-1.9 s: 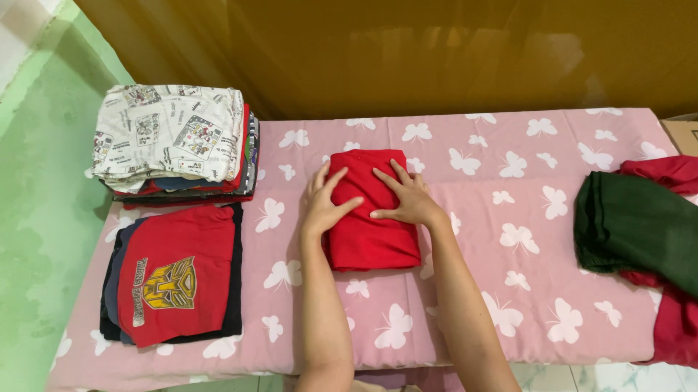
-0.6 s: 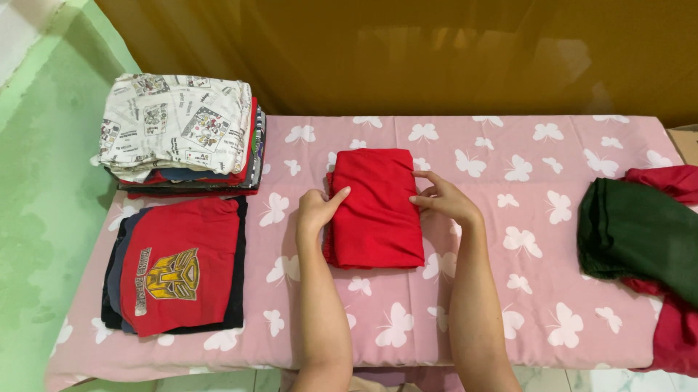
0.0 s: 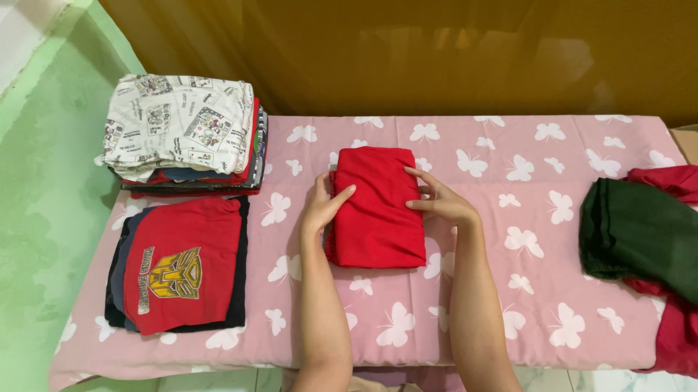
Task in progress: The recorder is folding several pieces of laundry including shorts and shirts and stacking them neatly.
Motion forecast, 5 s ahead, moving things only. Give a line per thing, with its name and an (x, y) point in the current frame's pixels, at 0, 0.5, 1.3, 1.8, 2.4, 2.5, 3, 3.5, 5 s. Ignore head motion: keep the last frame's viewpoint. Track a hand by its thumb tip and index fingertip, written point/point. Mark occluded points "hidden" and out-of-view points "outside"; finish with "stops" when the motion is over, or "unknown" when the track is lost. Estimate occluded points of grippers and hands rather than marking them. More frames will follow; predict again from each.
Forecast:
folded red shorts: (377, 208) (378, 208) (250, 235) (161, 266) (159, 274) (159, 273) (165, 271) (181, 244) (181, 244)
left hand: (353, 187)/(334, 173) (355, 192)/(345, 163) (211, 253)/(173, 231) (137, 298)/(83, 303) (137, 298)/(80, 311) (139, 297)/(84, 310) (169, 278)/(101, 285) (173, 275)/(104, 283) (526, 215)/(530, 201)
right hand: (408, 206)/(404, 168) (406, 210)/(398, 168) (279, 211)/(240, 176) (170, 231)/(119, 219) (156, 234)/(119, 235) (155, 234)/(121, 234) (151, 259)/(123, 237) (156, 254)/(131, 230) (580, 203)/(580, 192)

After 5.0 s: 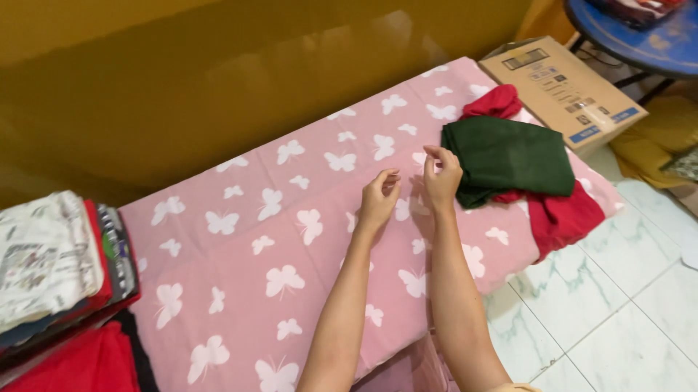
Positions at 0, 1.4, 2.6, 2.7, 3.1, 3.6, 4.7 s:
dark green pants: (507, 159) (511, 163) (475, 167) (459, 166) (396, 179) (322, 209) (276, 232)
left hand: (399, 183)/(398, 169) (464, 192)/(466, 182) (405, 191)/(401, 180) (391, 189)/(387, 179) (330, 192)/(324, 184) (249, 218)/(242, 209) (235, 229)/(231, 226)
right hand: (431, 154)/(427, 146) (484, 187)/(483, 183) (420, 175)/(416, 174) (407, 174)/(403, 171) (344, 179)/(340, 172) (266, 214)/(259, 206) (279, 195)/(276, 176)

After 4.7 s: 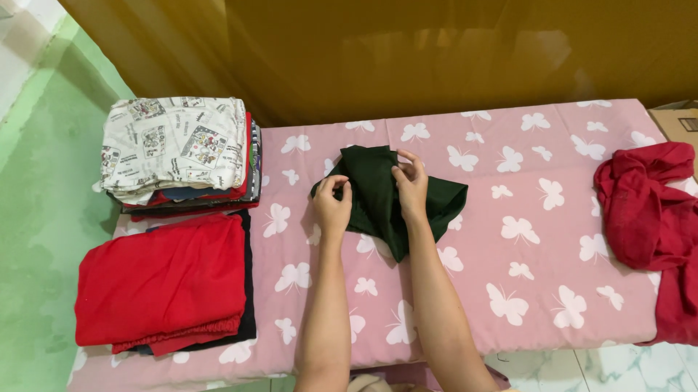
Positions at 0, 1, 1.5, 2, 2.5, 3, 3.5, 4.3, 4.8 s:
dark green pants: (384, 198) (386, 198) (390, 202) (372, 196) (361, 201) (359, 202) (358, 203) (332, 212) (340, 212)
left hand: (347, 182)/(345, 178) (342, 202)/(321, 185) (338, 201)/(325, 179) (310, 201)/(300, 180) (298, 197)/(273, 189) (316, 216)/(287, 179) (315, 209)/(287, 171) (304, 197)/(285, 167) (313, 188)/(306, 175)
right hand: (393, 168)/(398, 150) (393, 169)/(389, 158) (369, 186)/(356, 170) (408, 170)/(400, 155) (415, 177)/(410, 160) (399, 202)/(391, 171) (395, 202)/(386, 176) (367, 212)/(349, 187) (386, 207)/(367, 184)

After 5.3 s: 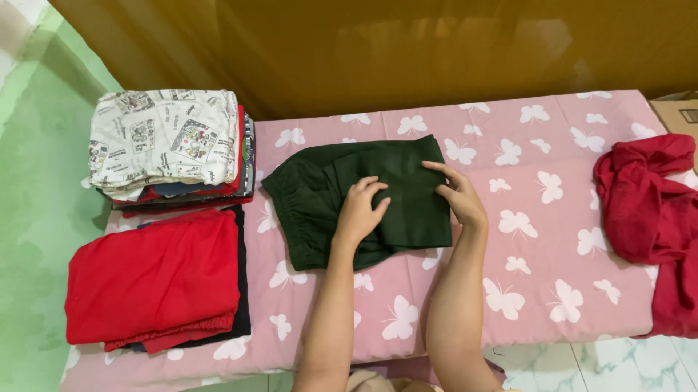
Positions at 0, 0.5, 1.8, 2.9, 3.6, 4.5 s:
dark green pants: (358, 203) (392, 206) (405, 210) (405, 209) (399, 209) (396, 206)
left hand: (388, 200)/(384, 187) (430, 229)/(430, 213) (400, 208)/(395, 183) (375, 194)/(371, 175) (322, 242)/(307, 209) (321, 248)/(309, 195)
right hand: (438, 192)/(423, 164) (480, 203)/(467, 173) (401, 193)/(399, 178) (394, 190)/(389, 176) (338, 266)/(331, 233) (340, 230)/(347, 221)

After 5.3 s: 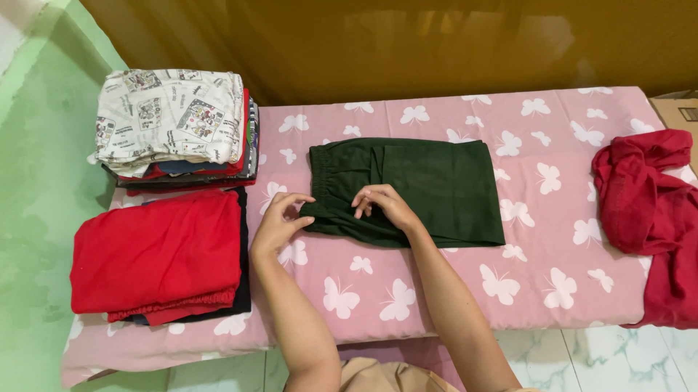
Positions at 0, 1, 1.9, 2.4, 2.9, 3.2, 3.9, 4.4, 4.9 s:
left hand: (312, 224)/(312, 202) (325, 227)/(326, 195) (330, 202)/(332, 173) (324, 204)/(326, 166) (320, 174)/(319, 162) (402, 173)/(404, 162) (452, 189)/(448, 164) (467, 196)/(470, 176) (469, 187)/(458, 158)
right hand: (364, 190)/(355, 205) (340, 235)/(327, 208) (340, 220)/(334, 193) (339, 222)/(329, 192) (359, 193)/(356, 181) (421, 162)/(420, 155) (504, 165)/(512, 156) (494, 184)/(499, 158) (471, 182)/(473, 143)

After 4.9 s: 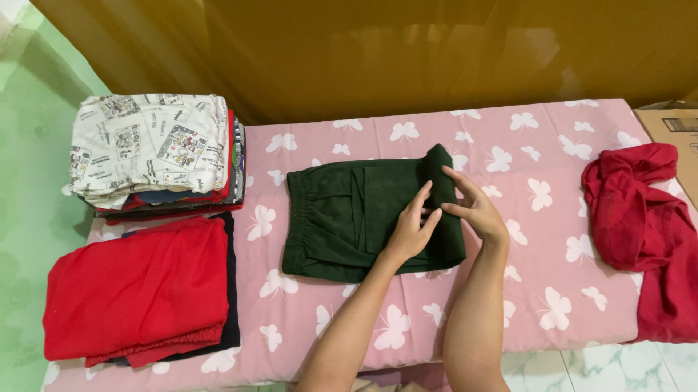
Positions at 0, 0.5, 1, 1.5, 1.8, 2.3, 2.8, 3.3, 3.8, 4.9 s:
dark green pants: (376, 218) (364, 219) (364, 218) (362, 217) (360, 217) (357, 217) (349, 218) (340, 219) stops
left hand: (441, 213)/(429, 182) (417, 203)/(400, 170) (408, 207)/(407, 176) (407, 208)/(400, 175) (403, 208)/(396, 175) (390, 207)/(383, 172) (362, 205)/(356, 171) (326, 212)/(323, 177) (311, 217)/(306, 182) (305, 220)/(296, 189)
right hand: (443, 208)/(443, 168) (420, 195)/(412, 167) (428, 191)/(422, 168) (420, 184)/(421, 161) (417, 186)/(416, 160) (411, 181)/(406, 164) (390, 187)/(384, 173) (357, 199)/(350, 184) (340, 210)/(331, 195) (332, 219)/(324, 201)

